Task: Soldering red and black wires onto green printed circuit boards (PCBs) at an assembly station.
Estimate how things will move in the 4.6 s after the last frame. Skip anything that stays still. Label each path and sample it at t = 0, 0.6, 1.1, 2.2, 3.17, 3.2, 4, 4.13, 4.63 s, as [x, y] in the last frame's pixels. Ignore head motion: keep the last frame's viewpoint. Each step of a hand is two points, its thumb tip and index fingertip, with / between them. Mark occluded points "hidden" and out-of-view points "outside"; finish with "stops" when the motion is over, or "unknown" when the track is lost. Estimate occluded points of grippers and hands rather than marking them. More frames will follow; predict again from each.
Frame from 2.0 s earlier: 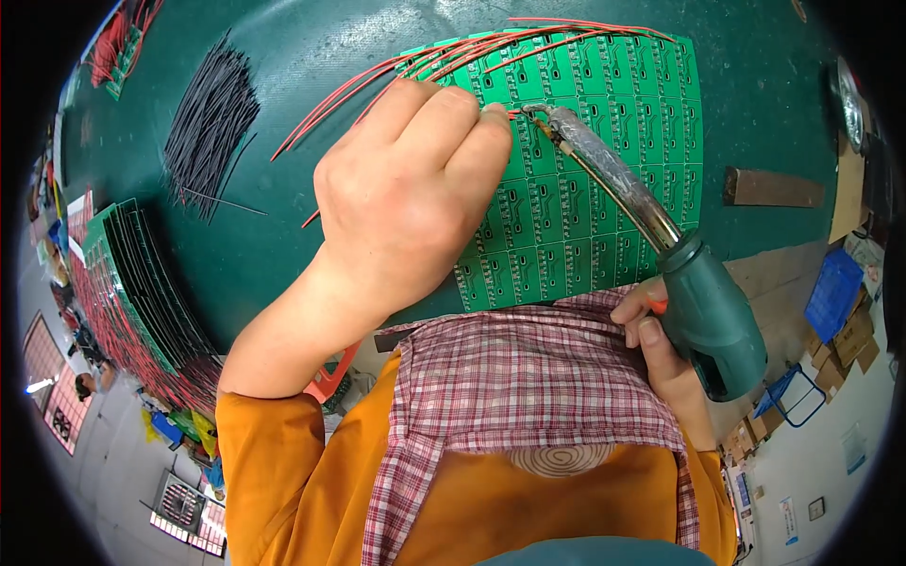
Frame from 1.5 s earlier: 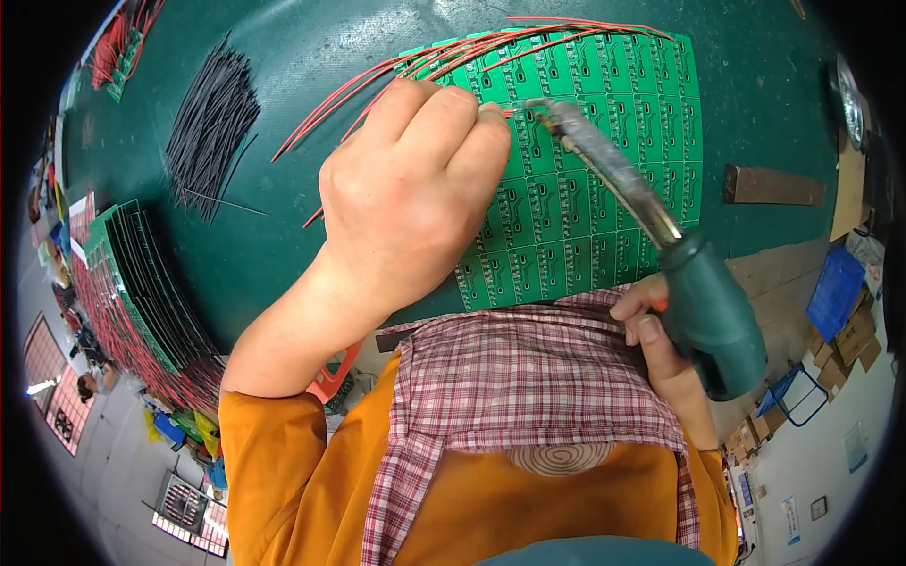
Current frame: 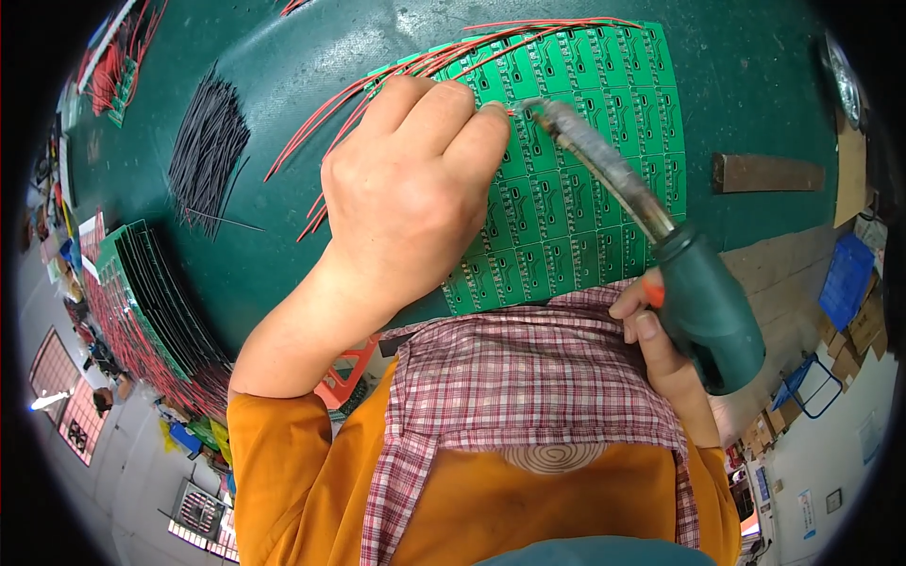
green soldering gun: [687, 260] [705, 264] [686, 265] [765, 240] [783, 254] [783, 250] [761, 249] [763, 242] [761, 236]
small bunch of red wires: [505, 112] [514, 115] [529, 107] [405, 137] stops
left hand: [464, 137]/[495, 114] [470, 134]/[495, 114] [487, 128]/[518, 109] [559, 293]/[585, 236] [269, 208]/[256, 168] [260, 218]/[243, 183] outside outside outside
right hand: [631, 315]/[630, 292] [647, 319]/[645, 294] [632, 316]/[633, 298] [700, 286]/[716, 236] [728, 287]/[740, 230] [727, 285]/[739, 225] [707, 288]/[726, 234] [711, 285]/[726, 236] [709, 283]/[723, 242]

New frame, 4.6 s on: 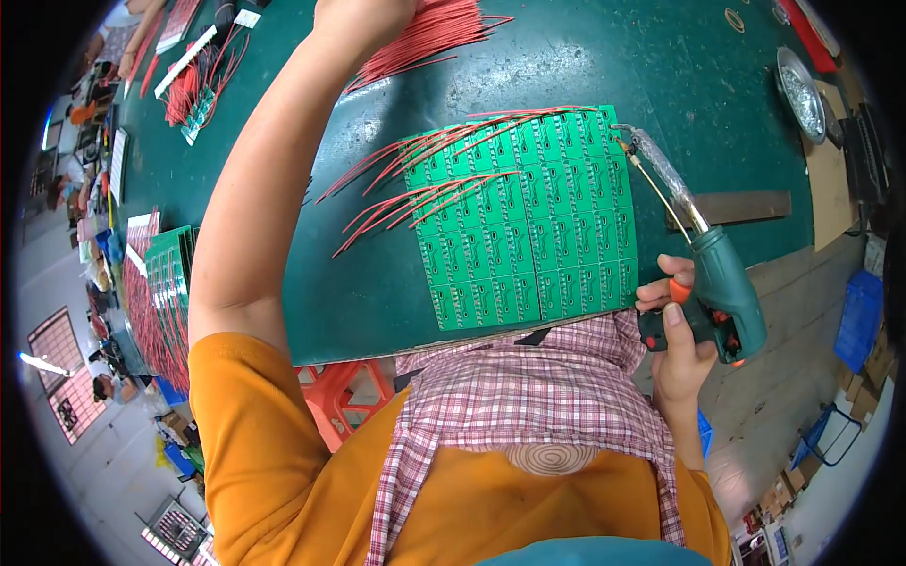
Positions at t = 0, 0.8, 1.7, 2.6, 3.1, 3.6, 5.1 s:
green soldering gun: [713, 258] [713, 252] [695, 285] [674, 307] [682, 301] [685, 306] [686, 312]
small bunch of red wires: hidden outside [423, 118] [542, 189] [541, 187] [562, 181] [580, 180]
left hand: outside [406, 2]/[400, 2] [391, 124]/[404, 112] [507, 197]/[529, 178] [506, 193]/[527, 177] [521, 188]/[547, 174] [543, 188]/[565, 176]
right hand: [669, 306]/[680, 269] [669, 304]/[677, 264] [651, 328]/[655, 288] [626, 347]/[626, 328] [638, 348]/[633, 331] [638, 348]/[636, 331] [650, 356]/[644, 342]

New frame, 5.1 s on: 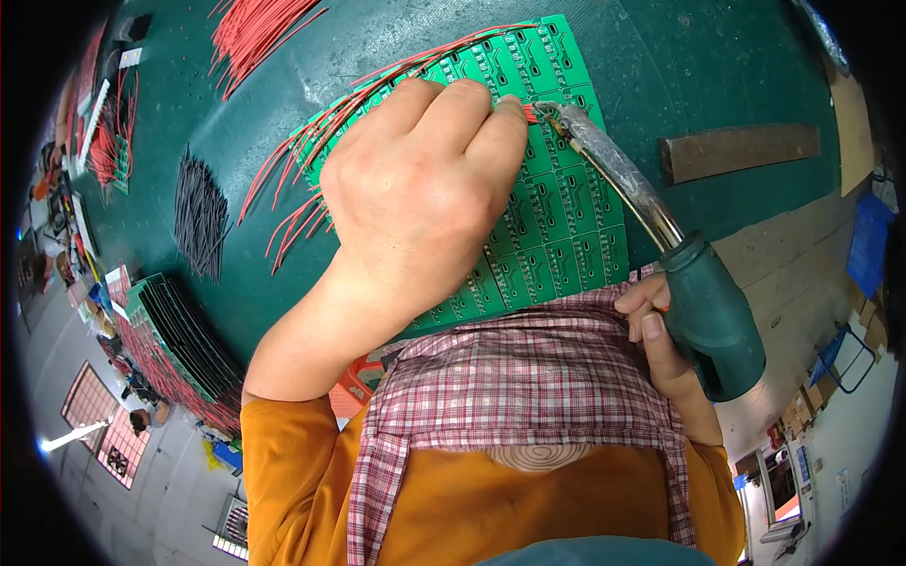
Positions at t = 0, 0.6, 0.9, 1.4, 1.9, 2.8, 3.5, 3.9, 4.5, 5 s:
green soldering gun: [692, 266] [717, 264] [711, 269] [739, 263] [732, 250] [747, 214] [591, 261] [611, 250] [613, 258] [629, 253]
green circuit board panel: [474, 180] [474, 180] [474, 180] [474, 180] [474, 180] [459, 130] [450, 143] stops
small bunch of red wires: [528, 113] [558, 106] [555, 109] [562, 102] [382, 145] [367, 205] [384, 193] [384, 192] [402, 183] [392, 187]
left hand: [480, 132]/[506, 111] [499, 122]/[535, 105] [504, 124]/[536, 105] [519, 131]/[519, 123] [332, 184]/[346, 167] [338, 231]/[337, 222] [351, 220]/[356, 208] [351, 216]/[356, 207] [367, 213]/[377, 194] [358, 207]/[368, 190]
right hand: [649, 321]/[641, 303] [656, 318]/[655, 293] [650, 321]/[648, 308] [672, 320]/[683, 277] [673, 311]/[683, 263] [667, 280]/[670, 206] [551, 321]/[554, 299] [562, 324]/[567, 296] [581, 324]/[571, 289] [583, 319]/[582, 296]

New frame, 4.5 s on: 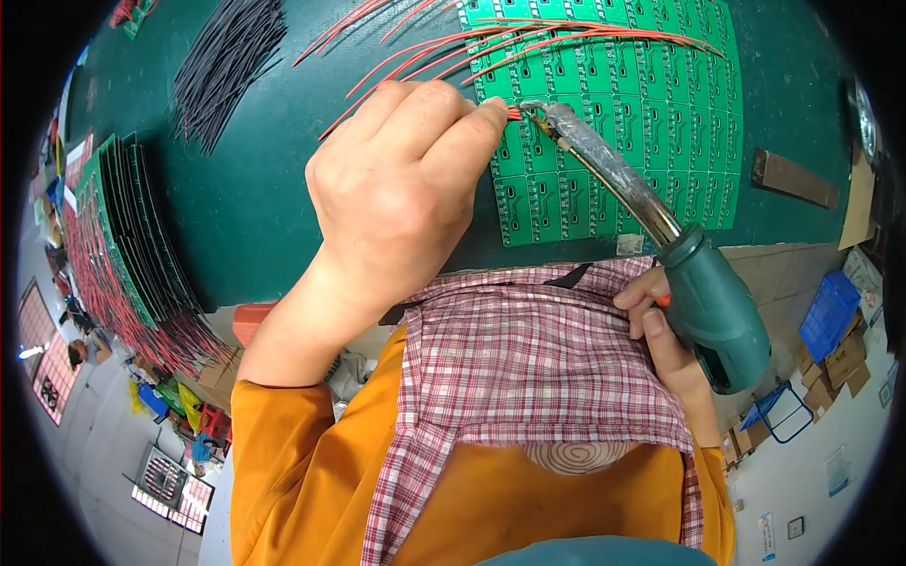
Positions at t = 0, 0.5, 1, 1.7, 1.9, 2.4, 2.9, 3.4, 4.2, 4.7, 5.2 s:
green soldering gun: [691, 260] [708, 260] [693, 262] [705, 268] [699, 266] [717, 271] [704, 273] [712, 264] [724, 247] [740, 244] [748, 241]
small bunch of red wires: [512, 113] [509, 112] [532, 105] [551, 101] [552, 101] [554, 104] [570, 99] [437, 130] stops
left hand: [452, 133]/[489, 111] [455, 119]/[496, 100] [475, 121]/[515, 105] [492, 115]/[533, 100] [494, 115]/[536, 100] [504, 111]/[546, 98] [530, 125]/[552, 104] [529, 133]/[543, 115] outside outside outside
right hand: [647, 318]/[641, 282] [660, 312]/[645, 291] [645, 318]/[643, 283] [650, 316]/[658, 282] [650, 315]/[648, 291] [666, 323]/[672, 277] [651, 316]/[648, 297] [665, 317]/[660, 289] [673, 295]/[688, 255] [688, 291]/[703, 256] [695, 290]/[711, 253]

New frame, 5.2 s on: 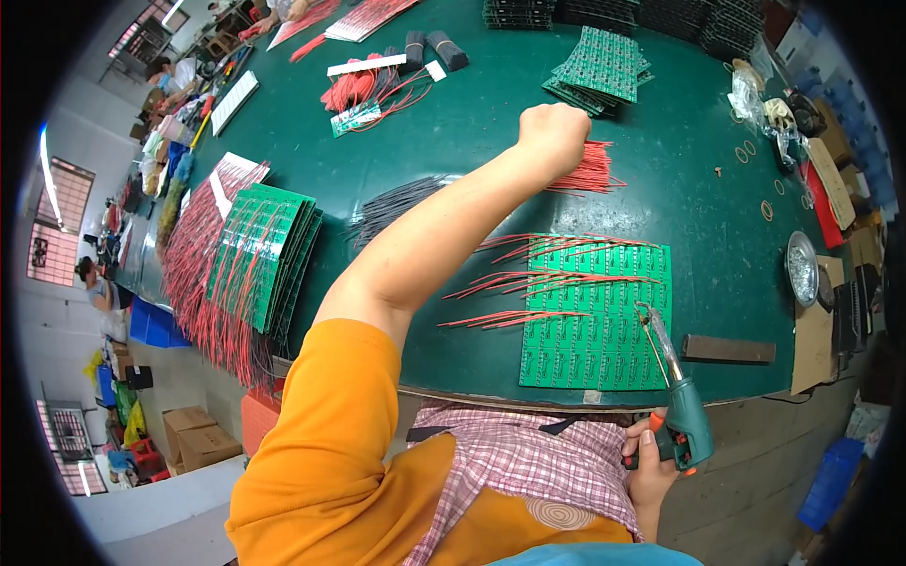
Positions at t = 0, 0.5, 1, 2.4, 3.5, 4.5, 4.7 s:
green soldering gun: [684, 396] [681, 402] [679, 410] [657, 435] [663, 437] [665, 438] [680, 435]
small bunch of red wires: [592, 144] [562, 156] [447, 165] [597, 329] [609, 328] [623, 326] [624, 327]
left hand: [572, 141]/[574, 144] [551, 160]/[553, 154] [467, 209]/[462, 212] [571, 330]/[592, 321] [586, 333]/[603, 322] [599, 323]/[618, 324] [600, 323]/[618, 324]
right hand: [645, 433]/[658, 409] [644, 437]/[655, 413] [640, 441]/[652, 414] [618, 457]/[622, 443] [619, 462]/[623, 446] [627, 462]/[628, 446] [638, 461]/[637, 450]

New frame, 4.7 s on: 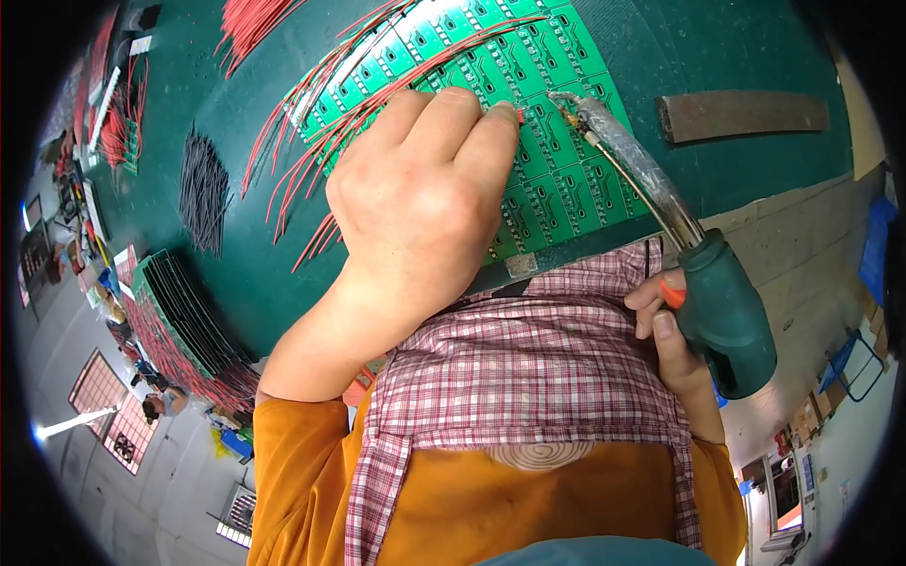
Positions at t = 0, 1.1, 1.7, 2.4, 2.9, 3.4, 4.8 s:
green soldering gun: [709, 263] [721, 260] [711, 256] [726, 270] [615, 255] [625, 262] [661, 281]
small bunch of red wires: [520, 116] [549, 103] [576, 91] [391, 57] [380, 222] [406, 196] [432, 207]
left hand: [473, 132]/[502, 118] [498, 114]/[531, 98] [525, 103]/[559, 93] [359, 101]/[384, 82] [361, 234]/[365, 230] [381, 213]/[389, 202] [404, 225]/[417, 216]
right hand: [648, 318]/[643, 297] [661, 311]/[659, 299] [657, 305]/[657, 291] [664, 328]/[676, 278] [584, 327]/[570, 287] [589, 329]/[586, 296] [612, 345]/[613, 305]

